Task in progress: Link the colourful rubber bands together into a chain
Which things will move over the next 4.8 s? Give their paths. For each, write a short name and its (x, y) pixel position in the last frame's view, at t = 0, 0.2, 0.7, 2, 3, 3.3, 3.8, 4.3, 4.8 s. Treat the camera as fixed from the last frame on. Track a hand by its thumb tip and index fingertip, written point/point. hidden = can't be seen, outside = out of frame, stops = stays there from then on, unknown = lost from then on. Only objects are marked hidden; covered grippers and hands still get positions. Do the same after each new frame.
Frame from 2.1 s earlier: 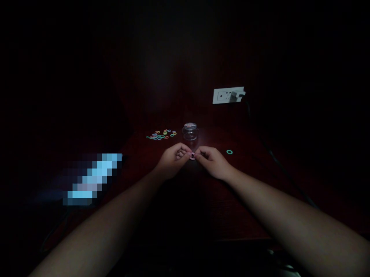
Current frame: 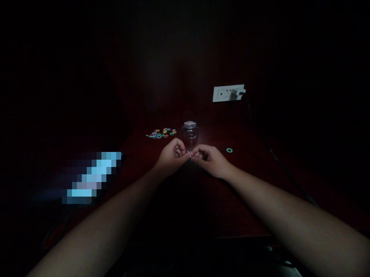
left hand: (192, 155)/(185, 152) (193, 156)/(187, 155) (192, 156)/(193, 154) stops
right hand: (191, 160)/(191, 158) (190, 163)/(191, 159) (190, 162)/(194, 158) (194, 155)/(198, 157) (196, 158)/(197, 158) (196, 159)/(200, 159) (194, 157)/(197, 159) (195, 154)/(197, 159) (195, 154)/(195, 157)

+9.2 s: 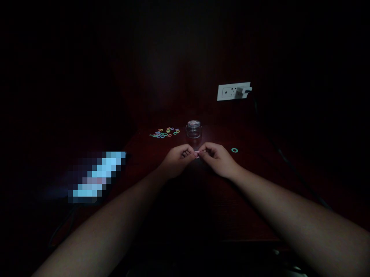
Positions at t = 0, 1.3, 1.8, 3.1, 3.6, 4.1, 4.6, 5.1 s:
right hand: (200, 153)/(199, 157) (198, 156)/(197, 156) (197, 156)/(196, 150) (196, 157)/(196, 158) (197, 156)/(196, 157) (199, 157)/(197, 155) (199, 156)/(199, 157) (198, 155)/(199, 158)

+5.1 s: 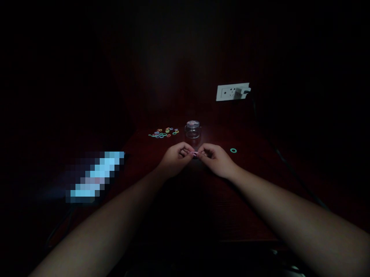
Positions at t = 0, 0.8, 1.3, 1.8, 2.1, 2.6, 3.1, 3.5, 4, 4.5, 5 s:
pink rubber band: (195, 154) (184, 143) (183, 147) (184, 149) (184, 152) (185, 149) (195, 152) (195, 155) (192, 152) (195, 154) (195, 154)
left hand: (195, 154)/(194, 153) (184, 144)/(182, 143) (182, 147)/(182, 148) (183, 150)/(183, 148) (184, 152)/(183, 150) (184, 149)/(183, 148) (195, 153)/(193, 149) (195, 154)/(195, 153) (192, 150)/(191, 151) (195, 156)/(194, 156) (195, 159)/(192, 160)

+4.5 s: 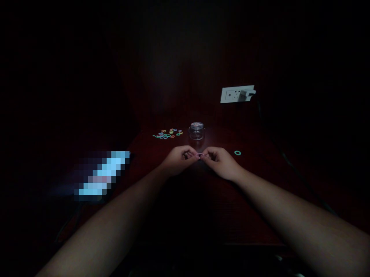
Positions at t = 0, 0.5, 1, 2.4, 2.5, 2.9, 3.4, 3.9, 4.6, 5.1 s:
pink rubber band: (200, 155) (200, 156) (200, 157) (193, 147) (192, 147) (198, 153) (199, 155) (198, 155) (199, 154) (184, 149)
left hand: (200, 158)/(199, 157) (200, 161)/(197, 162) (201, 161)/(197, 162) (194, 148)/(191, 150) (193, 147)/(190, 149) (198, 154)/(195, 154) (199, 155)/(196, 156) (199, 155)/(195, 155) (199, 155)/(198, 154) (181, 148)/(180, 150)
right hand: (201, 158)/(202, 161) (203, 157)/(203, 161) (202, 156)/(202, 159) (201, 161)/(203, 166) (201, 162)/(203, 167) (202, 158)/(202, 158) (202, 157)/(203, 158) (201, 158)/(202, 160) (201, 157)/(202, 158) (201, 158)/(202, 154)

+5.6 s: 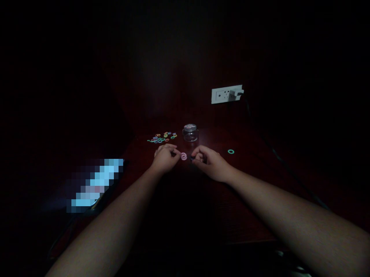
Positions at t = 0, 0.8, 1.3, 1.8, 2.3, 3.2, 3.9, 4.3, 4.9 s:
pale blue rubber band: hidden hidden hidden hidden hidden hidden (158, 143) (193, 156) (195, 160)
left hand: (181, 154)/(180, 155) (183, 163)/(190, 154) (183, 167)/(189, 154) (188, 168)/(190, 156) (166, 149)/(163, 146) (165, 147)/(161, 144) (161, 144)/(161, 142) (191, 156)/(193, 155) (192, 160)/(193, 159)
right hand: (193, 163)/(193, 159) (194, 164)/(193, 162) (193, 165)/(193, 163) (193, 165)/(193, 164) (193, 164)/(194, 164) (198, 155)/(198, 157) (229, 132)/(218, 140) (196, 158)/(198, 159) (194, 161)/(195, 162)

